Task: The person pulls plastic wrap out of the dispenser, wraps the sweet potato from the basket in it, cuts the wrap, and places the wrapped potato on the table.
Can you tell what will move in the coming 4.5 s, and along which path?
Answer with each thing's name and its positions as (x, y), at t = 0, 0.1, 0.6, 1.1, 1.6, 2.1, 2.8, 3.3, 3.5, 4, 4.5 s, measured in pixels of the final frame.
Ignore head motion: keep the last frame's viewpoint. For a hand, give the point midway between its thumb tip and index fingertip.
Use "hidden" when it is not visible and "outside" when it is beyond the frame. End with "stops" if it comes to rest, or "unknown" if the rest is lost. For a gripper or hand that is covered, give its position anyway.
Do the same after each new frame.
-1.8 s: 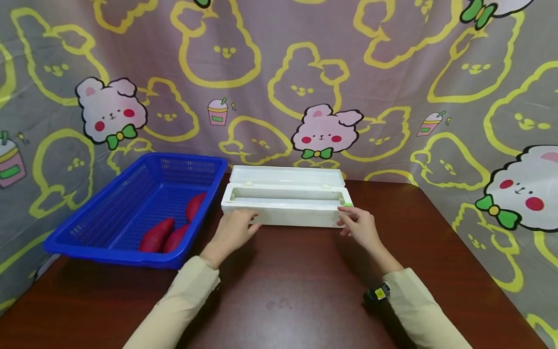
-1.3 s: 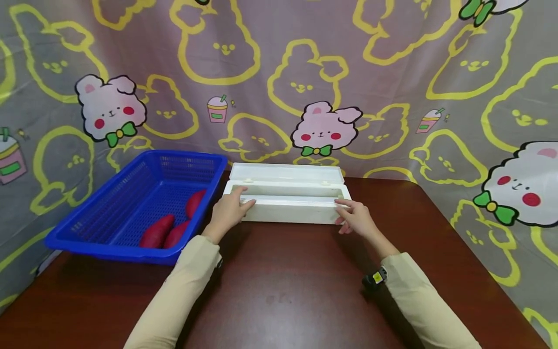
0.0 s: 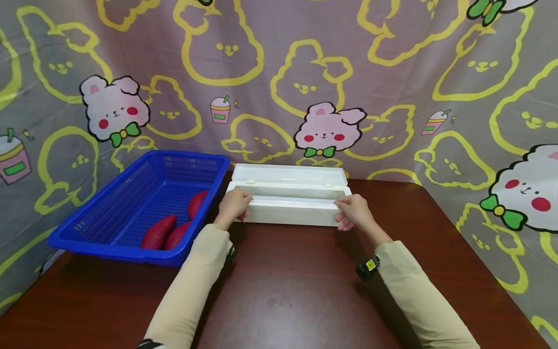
clear plastic wrap: (293, 203) (293, 202) (292, 200) (293, 196) (293, 195) (292, 194) (292, 191) (293, 187) (293, 185) (293, 181) (293, 178)
left hand: (251, 202) (250, 203) (250, 194) (250, 191) (248, 190) (247, 182) (246, 173) (246, 164) (246, 161) (245, 154) (244, 147)
right hand: (334, 204) (335, 204) (335, 202) (334, 198) (335, 197) (337, 191) (339, 181) (342, 173) (342, 171) (345, 162) (348, 156)

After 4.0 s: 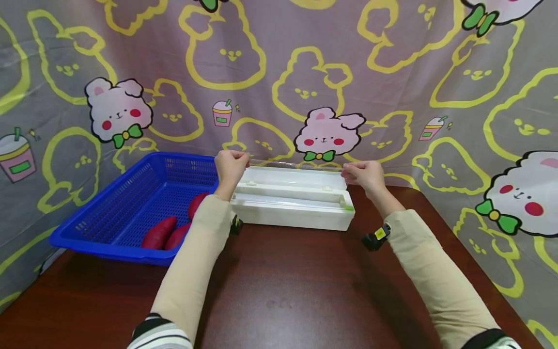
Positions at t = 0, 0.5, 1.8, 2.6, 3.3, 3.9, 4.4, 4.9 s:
clear plastic wrap: (294, 183) (293, 180) (294, 169) (293, 163) (292, 159) (292, 164) (293, 176) (293, 195)
left hand: (247, 156) (246, 149) (246, 126) (244, 112) (242, 106) (239, 120) (234, 142) (228, 180)
right hand: (345, 165) (347, 159) (352, 137) (355, 121) (356, 113) (360, 126) (367, 147) (373, 176)

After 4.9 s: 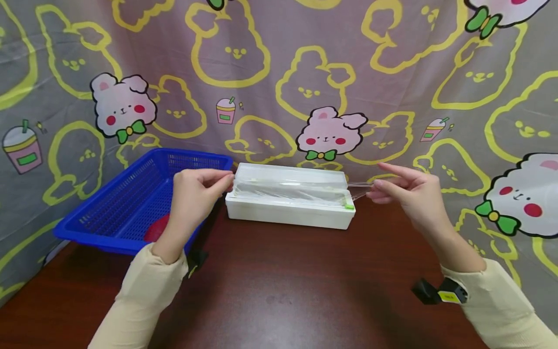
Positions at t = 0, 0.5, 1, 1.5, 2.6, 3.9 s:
clear plastic wrap: (296, 192) (294, 218) (294, 244) (290, 255) stops
left hand: (232, 176) (231, 216) (232, 254) (231, 268) (236, 277) (239, 278)
right hand: (375, 174) (372, 223) (365, 263) (349, 278) (338, 285) (338, 285)

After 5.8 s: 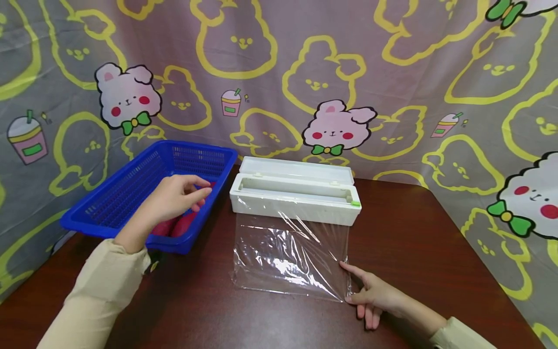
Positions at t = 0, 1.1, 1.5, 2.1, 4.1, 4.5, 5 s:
left hand: (209, 190) (202, 160) (197, 158) (198, 163) (204, 189) (205, 190) (200, 184)

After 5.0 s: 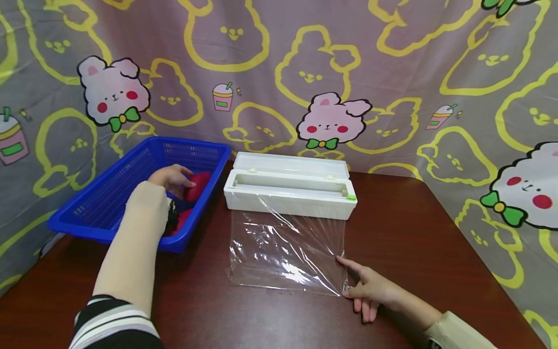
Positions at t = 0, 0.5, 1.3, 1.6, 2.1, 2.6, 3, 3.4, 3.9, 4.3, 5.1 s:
red sweet potato: (196, 186) (192, 174) (193, 147) (208, 143) (241, 155) (274, 190) (287, 214) (298, 234) (301, 251) (299, 257) (294, 255)
left hand: (193, 181) (186, 169) (188, 142) (202, 138) (235, 150) (270, 183) (285, 208) (296, 229) (300, 245) (298, 250) (285, 242)

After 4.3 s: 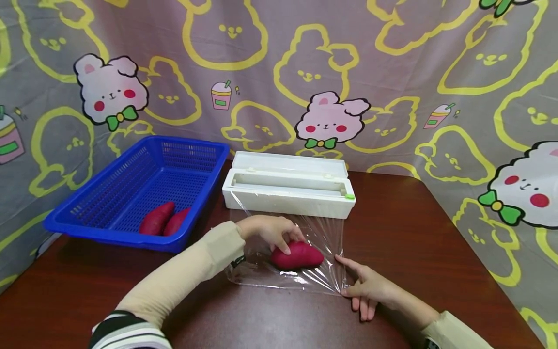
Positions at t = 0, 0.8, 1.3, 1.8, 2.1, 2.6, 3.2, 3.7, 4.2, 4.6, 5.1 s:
red sweet potato: (297, 256) (292, 254) (292, 254) (295, 248) (297, 243) (300, 241) (299, 237) (296, 233) (297, 232) (296, 230) (296, 226)
clear plastic wrap: (287, 250) (287, 248) (289, 243) (291, 238) (292, 235) (291, 229) (292, 227) (291, 225) (291, 223) (292, 222) (293, 218)
left hand: (296, 249) (283, 242) (239, 278) (235, 273) (240, 265) (238, 251) (242, 230) (242, 225) (250, 228) (257, 236) (255, 229)
right hand: (338, 275) (339, 275) (346, 284) (346, 273) (349, 265) (355, 259) (345, 242) (336, 241) (331, 244) (329, 243) (327, 233)

